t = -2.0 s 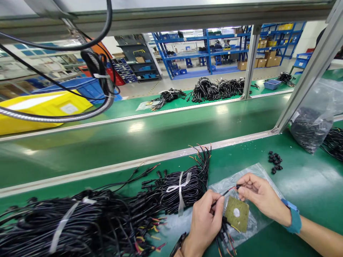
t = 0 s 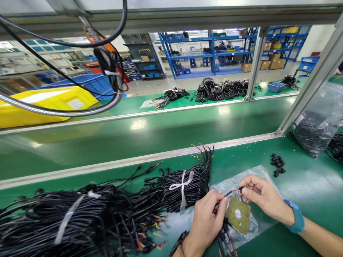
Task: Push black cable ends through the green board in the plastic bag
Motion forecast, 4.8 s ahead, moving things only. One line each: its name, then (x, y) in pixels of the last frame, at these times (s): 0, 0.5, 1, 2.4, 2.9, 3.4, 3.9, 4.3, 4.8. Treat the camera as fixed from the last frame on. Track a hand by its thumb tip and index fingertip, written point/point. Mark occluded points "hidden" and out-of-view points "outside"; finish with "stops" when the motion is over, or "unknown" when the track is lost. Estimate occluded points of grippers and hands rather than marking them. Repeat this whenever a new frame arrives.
black cable with stripped wire ends: (225, 196) (225, 197) (226, 201) (229, 202) (230, 203) (229, 201) (229, 201) (229, 200) (229, 199)
small black rubber grommet: (241, 189) (241, 188) (235, 198) (235, 201) (234, 203) (234, 200) (234, 203) (234, 200) (234, 199)
left hand: (224, 199)/(224, 207) (224, 199)/(225, 206) (228, 203)/(231, 207) (229, 204)/(232, 208) (230, 202)/(231, 214) (231, 202)/(232, 211) (230, 200)/(231, 210) (230, 198)/(230, 209) (230, 199)/(232, 206)
right hand: (242, 190)/(240, 189) (241, 190)/(240, 189) (238, 200)/(236, 200) (238, 204)/(237, 203) (237, 206)/(235, 207) (236, 204)/(233, 205) (236, 206)/(233, 206) (234, 204)/(230, 203) (235, 202)/(233, 200)

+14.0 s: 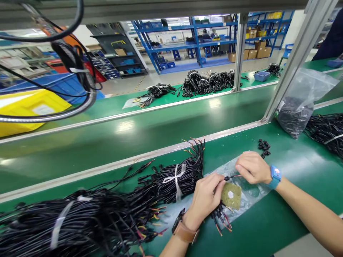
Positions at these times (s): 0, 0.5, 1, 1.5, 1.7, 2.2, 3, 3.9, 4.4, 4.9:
black cable with stripped wire ends: (222, 181) (221, 182) (215, 203) hidden hidden hidden hidden hidden hidden hidden
black cable with stripped wire ends: hidden hidden hidden hidden (203, 160) (220, 185) (223, 188) (224, 188) (223, 183) (222, 178)
small black rubber grommet: hidden hidden hidden hidden hidden (236, 159) (230, 179) (229, 172) hidden hidden
left hand: (223, 181)/(225, 184) (223, 182)/(225, 184) (220, 196)/(212, 208) (198, 164)/(200, 155) (205, 165)/(206, 161) (219, 186)/(219, 187) (220, 186)/(220, 193) (221, 185)/(222, 191) unknown
right hand: (236, 168)/(239, 172) (256, 142)/(258, 142) (247, 144)/(248, 144) (233, 159)/(234, 159) (233, 159)/(234, 159) (235, 162)/(231, 160) (229, 183)/(229, 185) (228, 174)/(231, 177) unknown

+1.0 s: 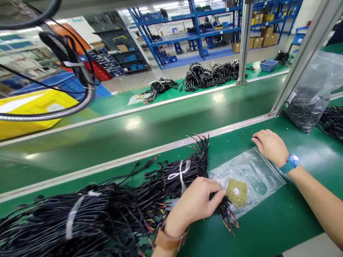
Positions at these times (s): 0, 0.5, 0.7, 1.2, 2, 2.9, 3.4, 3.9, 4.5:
black cable with stripped wire ends: hidden hidden (208, 156) (226, 181) (229, 183) (229, 184) (228, 179) (227, 174) (228, 182)
small black rubber grommet: hidden hidden hidden (242, 154) (236, 175) (234, 168) hidden hidden (235, 163)
left hand: (226, 193)/(218, 204) (203, 159)/(204, 151) (209, 161)/(211, 157) (224, 182)/(225, 183) (226, 182)/(225, 189) (227, 181)/(227, 187) unknown
right hand: (253, 139)/(254, 139) (238, 154)/(240, 154) (238, 154)/(239, 155) (241, 158)/(236, 156) (235, 179)/(235, 181) (233, 170)/(236, 173) unknown

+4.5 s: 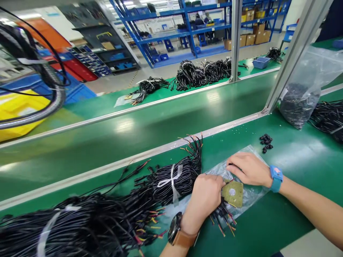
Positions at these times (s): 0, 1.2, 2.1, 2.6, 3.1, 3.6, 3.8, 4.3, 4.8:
black cable with stripped wire ends: (223, 183) (223, 183) (217, 170) (217, 170) (220, 172) (221, 173) (220, 172) (219, 173) (219, 178)
small black rubber grommet: (229, 164) (229, 166) (231, 161) (230, 162) (230, 161) (230, 163) (230, 162) (225, 169) (221, 178)
left hand: (220, 183)/(219, 189) (218, 185)/(219, 191) (213, 175)/(216, 179) (216, 175)/(219, 179) (218, 176)/(220, 179) (217, 178)/(220, 179) (218, 177)/(221, 178) (219, 178)/(222, 176) (215, 181)/(218, 186)
right hand: (228, 167)/(229, 169) (227, 170)/(230, 170) (230, 162)/(228, 161) (230, 163)/(228, 162) (231, 163)/(228, 162) (229, 165)/(227, 162) (230, 164)/(228, 162) (226, 172)/(224, 171) (223, 178)/(223, 183)

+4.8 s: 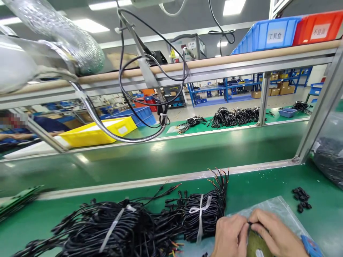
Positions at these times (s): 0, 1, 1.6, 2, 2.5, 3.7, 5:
left hand: (243, 226)/(246, 235) (242, 222)/(241, 233) (243, 219)/(246, 229) (244, 221)/(247, 230) (245, 221)/(248, 230) (245, 222)/(249, 232) (232, 214)/(236, 214)
right hand: (253, 225)/(252, 233) (249, 228)/(246, 232) (254, 225)/(251, 226) (252, 227)/(249, 230) (254, 225)/(251, 227) (253, 227)/(251, 228) (297, 192)/(293, 193)

